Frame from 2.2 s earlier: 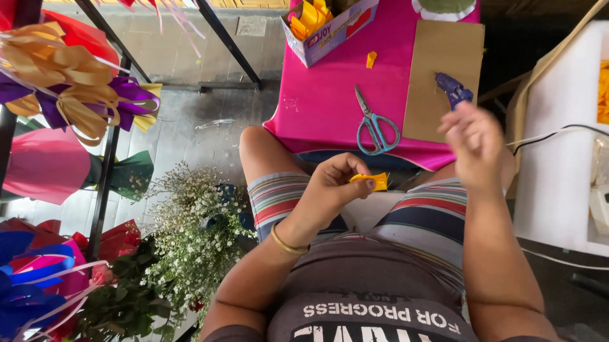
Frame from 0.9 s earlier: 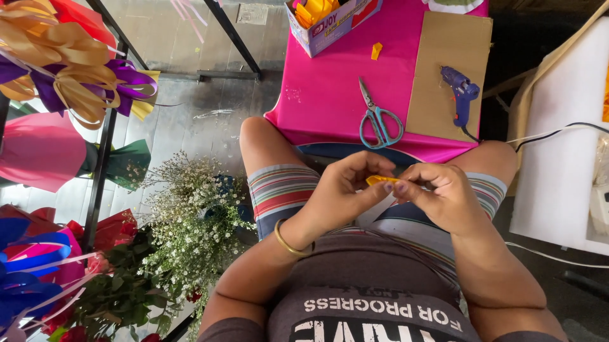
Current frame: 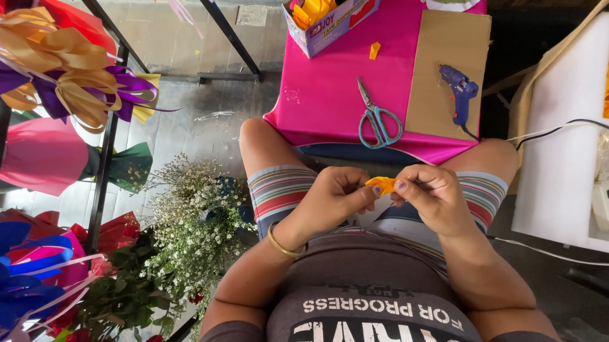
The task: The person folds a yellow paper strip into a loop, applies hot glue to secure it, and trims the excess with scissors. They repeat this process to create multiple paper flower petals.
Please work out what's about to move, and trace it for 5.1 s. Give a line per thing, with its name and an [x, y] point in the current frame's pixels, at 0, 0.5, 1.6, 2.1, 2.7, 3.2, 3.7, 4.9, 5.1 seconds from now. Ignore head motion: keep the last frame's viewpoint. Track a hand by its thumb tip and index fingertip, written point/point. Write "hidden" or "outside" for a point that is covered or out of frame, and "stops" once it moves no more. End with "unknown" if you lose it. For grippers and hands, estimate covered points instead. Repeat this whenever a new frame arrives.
yellow folded ribbon petal: [382, 184] [375, 187] [359, 174] [347, 160] [356, 179] [353, 178] [350, 172] [351, 178] [351, 166]
blue-handled scissors: [372, 112] [372, 112] [372, 112] [385, 138] [392, 197] [394, 195] [407, 175] [409, 188] [417, 170]
left hand: [378, 195]/[379, 204] [383, 197]/[383, 200] [370, 177]/[374, 178] [348, 160]/[355, 169] [363, 178]/[368, 180] [365, 177]/[366, 185] [355, 177]/[362, 177] [361, 180]/[362, 184] [350, 168]/[361, 169]
right hand: [395, 181]/[393, 195] [387, 185]/[390, 202] [369, 129]/[382, 120] [380, 153]/[388, 145] [388, 244]/[394, 183] [390, 244]/[399, 189] [403, 225]/[407, 175] [410, 232]/[419, 197] [405, 214]/[409, 170]

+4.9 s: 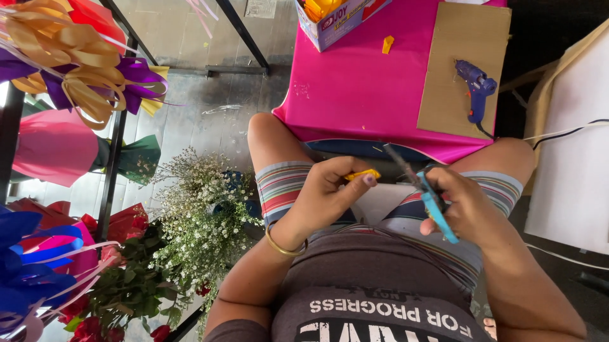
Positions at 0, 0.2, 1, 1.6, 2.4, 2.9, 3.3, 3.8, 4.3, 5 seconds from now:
yellow folded ribbon petal: [363, 175] [362, 162] [335, 140] [320, 141] [327, 142] [392, 171] [382, 200] [255, 146] [288, 153] [357, 167]
blue-handled scissors: [422, 186] [429, 167] [396, 150] [403, 156] [425, 150] [395, 162] [381, 171] [525, 122] [608, 144] [382, 103]
left hand: [373, 177]/[373, 181] [362, 165]/[373, 166] [364, 171]/[360, 146] [327, 149]/[339, 152] [356, 163]/[352, 156] [410, 188]/[419, 173] [396, 192]/[394, 198] [269, 150]/[266, 160] [214, 182]/[215, 197] [345, 181]/[358, 122]
right hand: [420, 231]/[430, 195] [416, 212]/[420, 168] [381, 164]/[416, 135] [394, 173]/[425, 143] [477, 179]/[395, 158] [411, 203]/[392, 184] [407, 212]/[378, 195] [579, 164]/[477, 129] outside [386, 117]/[390, 103]

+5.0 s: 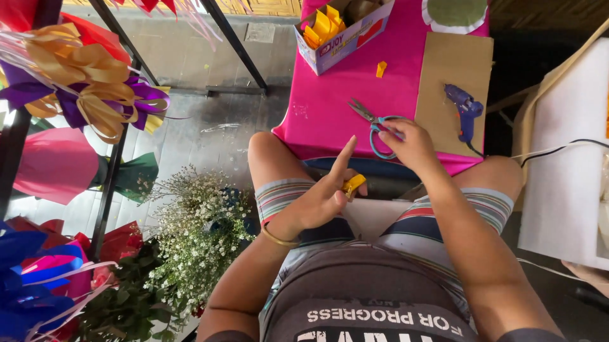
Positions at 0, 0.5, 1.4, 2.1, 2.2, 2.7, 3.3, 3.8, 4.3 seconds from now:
yellow folded ribbon petal: [354, 183] [407, 155] [409, 200] [400, 259] [400, 254] [399, 177] [379, 145] [382, 172] [371, 171]
left hand: [343, 197]/[355, 141] [356, 172]/[357, 165] [391, 176]/[390, 175] [396, 196]/[407, 156] [396, 202]/[409, 184] [332, 216]/[355, 176] [429, 261]/[443, 234] [380, 173]/[377, 175] [370, 172]/[369, 172]
right hand: [380, 135]/[384, 122] [417, 157]/[419, 152] [418, 184]/[407, 188] [409, 248]/[405, 246] [411, 241]/[405, 241] [409, 175]/[412, 175] [391, 144]/[390, 142] [389, 174]/[385, 168] [376, 172]/[374, 166]

